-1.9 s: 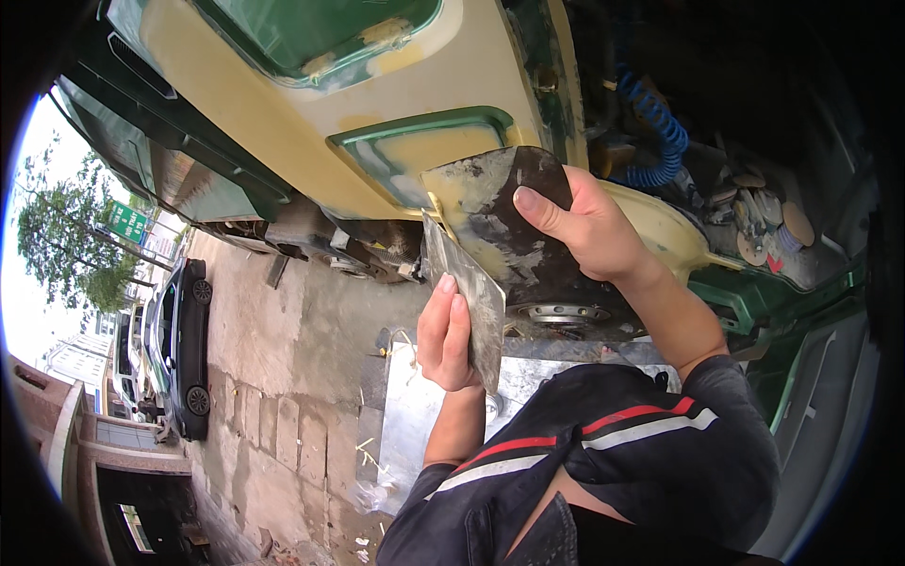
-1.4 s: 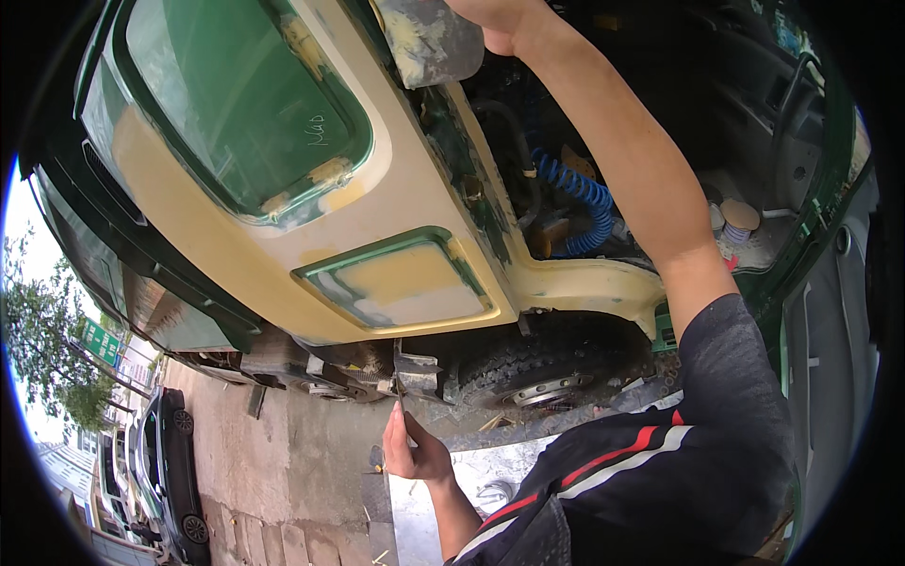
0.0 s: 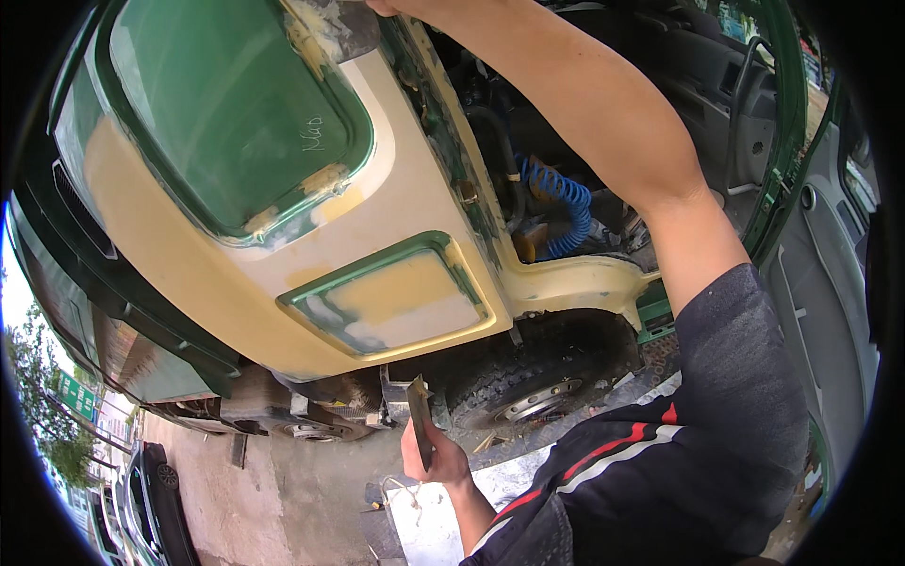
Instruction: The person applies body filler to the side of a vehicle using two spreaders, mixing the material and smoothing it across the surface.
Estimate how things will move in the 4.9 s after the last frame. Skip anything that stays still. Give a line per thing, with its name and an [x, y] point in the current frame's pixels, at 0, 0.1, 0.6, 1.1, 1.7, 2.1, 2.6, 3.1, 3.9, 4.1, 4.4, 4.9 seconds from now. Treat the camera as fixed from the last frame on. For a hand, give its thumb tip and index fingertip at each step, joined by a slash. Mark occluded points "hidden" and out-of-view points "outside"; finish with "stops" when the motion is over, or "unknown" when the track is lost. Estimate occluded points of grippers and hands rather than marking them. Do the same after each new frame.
wide metal filler spreader: [420, 420] [408, 433] [417, 421] [407, 424] [425, 426] [428, 427] [424, 431] [432, 427] [433, 423] [431, 428] [426, 430] [439, 434]
smaller metal filler spreader: [339, 25] [392, 10] [396, 27] [392, 57] [400, 39] [395, 52] [391, 64] [429, 97] [426, 115] [406, 101] [317, 250] [482, 345]
left hand: [421, 420]/[415, 419] [419, 425]/[410, 424] [420, 421]/[419, 419] [411, 421]/[406, 418] [429, 426]/[422, 421] [433, 426]/[425, 422] [430, 436]/[414, 427] [441, 428]/[422, 419] [439, 425]/[420, 415] [439, 428]/[419, 418] [432, 433]/[412, 424] [430, 441]/[416, 422]
right hand: outside outside outside [350, 3]/[356, 4] [393, 21]/[389, 16] [386, 39]/[382, 34] [384, 51]/[383, 50] [422, 84]/[413, 80] [419, 105]/[415, 100] [413, 113]/[406, 108] [356, 253]/[342, 238] [491, 349]/[468, 319]

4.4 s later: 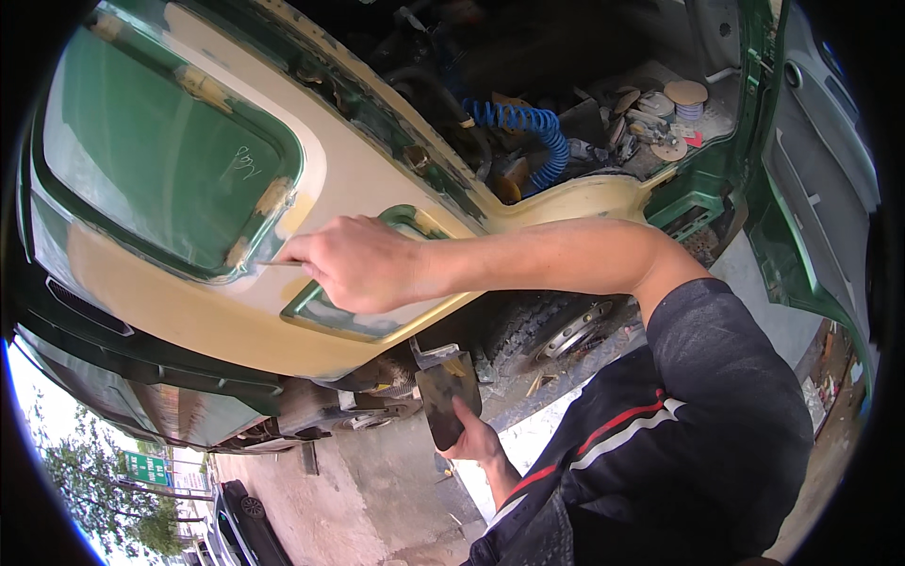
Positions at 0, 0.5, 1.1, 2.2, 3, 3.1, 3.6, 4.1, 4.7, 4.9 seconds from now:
wide metal filler spreader: [448, 398] [465, 397] [470, 364] [469, 337] [471, 377] [475, 379] [468, 391] [471, 427] [486, 402] [483, 394]
smaller metal filler spreader: [283, 263] [471, 305] [514, 307] [548, 259] [550, 283] [552, 290] [556, 319] [567, 350] [562, 351] [557, 350]
left hand: [455, 399]/[434, 394] [456, 407]/[441, 390] [477, 363]/[448, 357] [476, 338]/[435, 346] [462, 386]/[443, 379] [468, 388]/[449, 380] [458, 402]/[442, 394] [462, 437]/[456, 423] [480, 413]/[469, 403] [482, 408]/[475, 396]
right hand: [317, 254]/[304, 243] [480, 307]/[451, 282] [547, 310]/[506, 303] [551, 258]/[533, 245] [550, 277]/[538, 274] [552, 282]/[540, 279] [557, 313]/[543, 310] [564, 346]/[554, 345] [556, 350]/[547, 348] [556, 348]/[547, 343]

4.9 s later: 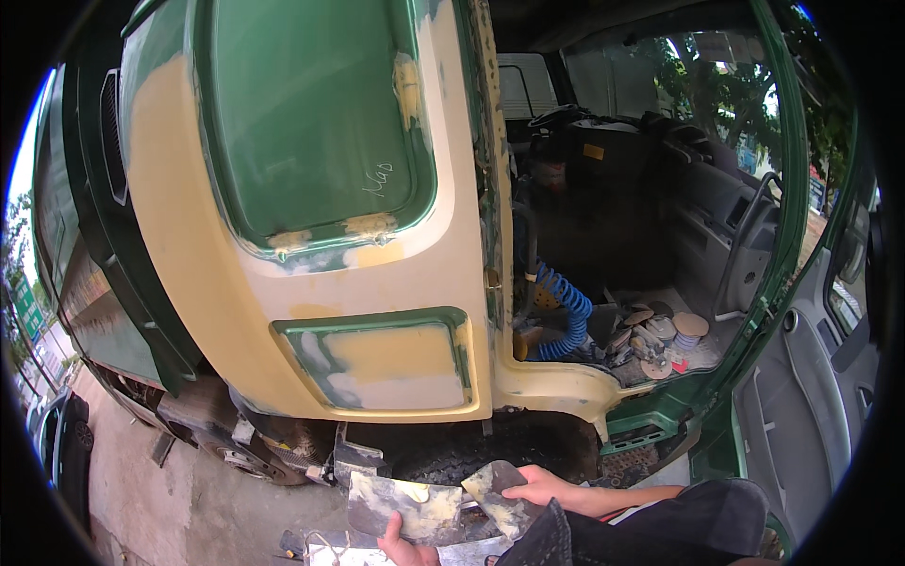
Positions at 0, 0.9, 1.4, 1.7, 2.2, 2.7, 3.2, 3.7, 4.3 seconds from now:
wide metal filler spreader: [404, 508] [404, 510] [419, 504] [422, 509] [460, 470] [503, 419] [500, 393] [500, 374] [502, 376]
smaller metal filler spreader: [502, 497] [498, 491] [509, 485] [506, 490] [533, 465] [568, 424] [578, 355] [580, 340] [583, 340]
left hand: [400, 519]/[393, 506] [400, 521]/[397, 511] [412, 512]/[399, 498] [415, 513]/[401, 498] [451, 472]/[442, 459] [503, 424]/[481, 414] [511, 403]/[488, 393] [512, 385]/[489, 375] [515, 387]/[490, 376]
right hand: [503, 495]/[494, 488] [497, 487]/[488, 478] [509, 482]/[499, 473] [503, 484]/[495, 478] [535, 460]/[527, 454] [568, 418]/[558, 411] [584, 354]/[569, 342] [586, 336]/[570, 322] [590, 337]/[573, 323]

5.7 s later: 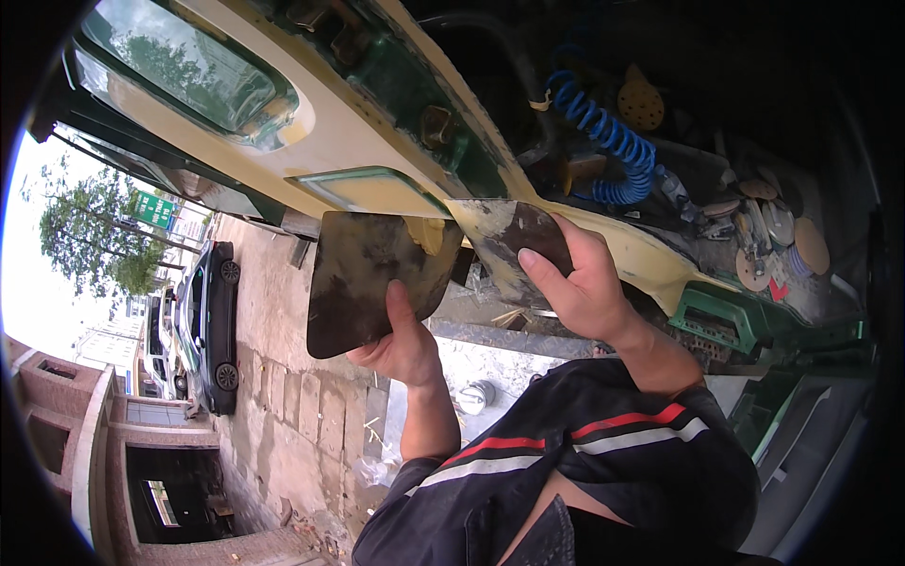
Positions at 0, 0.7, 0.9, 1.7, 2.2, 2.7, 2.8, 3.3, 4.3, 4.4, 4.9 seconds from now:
wide metal filler spreader: [379, 279] [432, 328] [402, 324] [348, 339] [346, 334] [356, 333] [357, 333] [358, 333] [376, 328] [379, 326] [412, 335]
smaller metal filler spreader: [512, 249] [471, 261] [447, 258] [268, 35] [135, 72] outside outside [162, 27] [224, 52] [273, 138] [440, 315]
left hand: [396, 284]/[355, 270] [429, 332]/[414, 317] [403, 332]/[386, 318] [352, 332]/[343, 329] [350, 332]/[341, 327] [359, 335]/[350, 330] [359, 335]/[350, 330] [361, 334]/[353, 329] [378, 337]/[370, 329] [375, 338]/[376, 323] [401, 342]/[404, 321]
right hand: [529, 252]/[517, 215] [478, 279]/[464, 238] [462, 260]/[444, 223] outside [176, 74]/[173, 60] outside outside [193, 40]/[195, 33] [231, 62]/[237, 44] [286, 154]/[279, 131] [450, 327]/[444, 304]

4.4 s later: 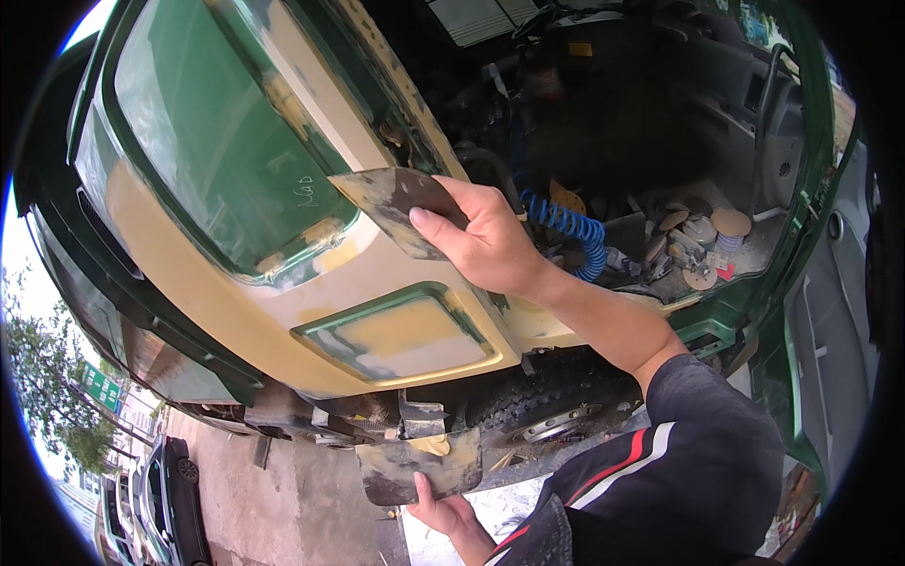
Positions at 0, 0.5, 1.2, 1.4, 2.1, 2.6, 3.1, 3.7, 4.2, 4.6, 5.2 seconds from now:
wide metal filler spreader: [420, 467] [467, 454] [469, 480] [468, 480] [524, 428] [529, 447] [517, 481] [524, 480] [531, 473] [535, 468] [544, 462]
smaller metal filler spreader: [402, 208] [509, 399] [504, 465] [516, 470] [658, 391] [616, 391] [555, 368] [547, 371] [533, 381] [508, 376] [524, 375]
left hand: [421, 478]/[413, 466] [460, 462]/[452, 447] [475, 485]/[472, 470] [477, 490]/[470, 473] [526, 438]/[511, 427] [528, 450]/[515, 438] [515, 484]/[499, 471] [521, 483]/[503, 471] [525, 476]/[510, 464] [528, 473]/[514, 460] [537, 468]/[530, 453]
right hand: [420, 219]/[403, 205] [522, 405]/[507, 390] [524, 483]/[503, 467] [536, 484]/[509, 475] [667, 381]/[659, 385] [626, 390]/[628, 383] [563, 371]/[566, 366] [555, 372]/[557, 367] [544, 381]/[548, 378] [519, 378]/[525, 375] [539, 377]/[545, 373]

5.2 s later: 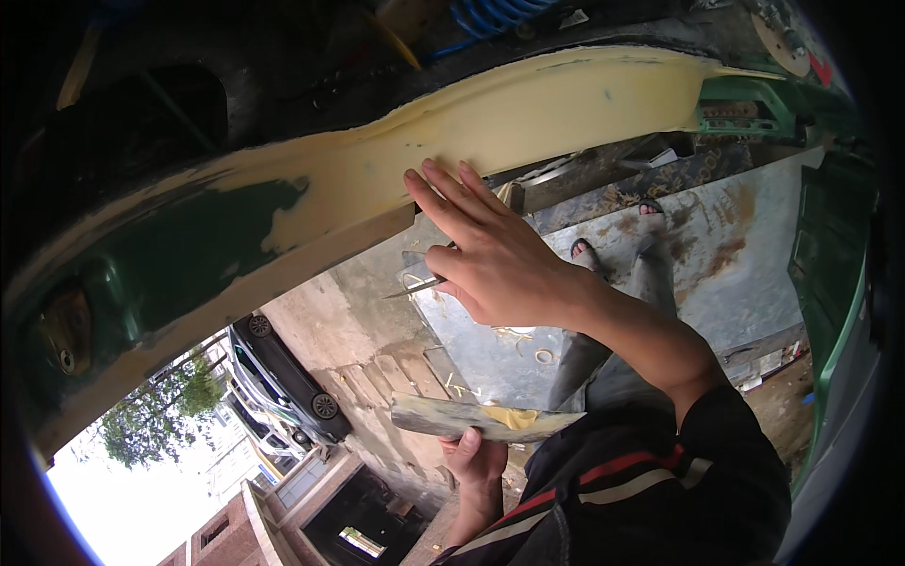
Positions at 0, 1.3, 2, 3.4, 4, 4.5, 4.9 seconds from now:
wide metal filler spreader: [481, 420] [478, 436] [494, 411] [485, 345] [440, 339] [486, 360] [436, 357]
smaller metal filler spreader: [417, 289] [431, 283] [607, 304] [607, 306] [536, 324] [527, 328] [487, 253]
left hand: [469, 435]/[460, 407] [467, 449]/[462, 431] [482, 424]/[470, 393] [477, 357]/[461, 330] [454, 349]/[424, 332] [486, 361]/[475, 355] [443, 360]/[433, 354]
right hand: [450, 279]/[462, 266] [474, 283]/[477, 268] [605, 303]/[608, 286] [607, 297]/[607, 285] [543, 328]/[544, 310] [533, 336]/[530, 307] [498, 257]/[487, 243]

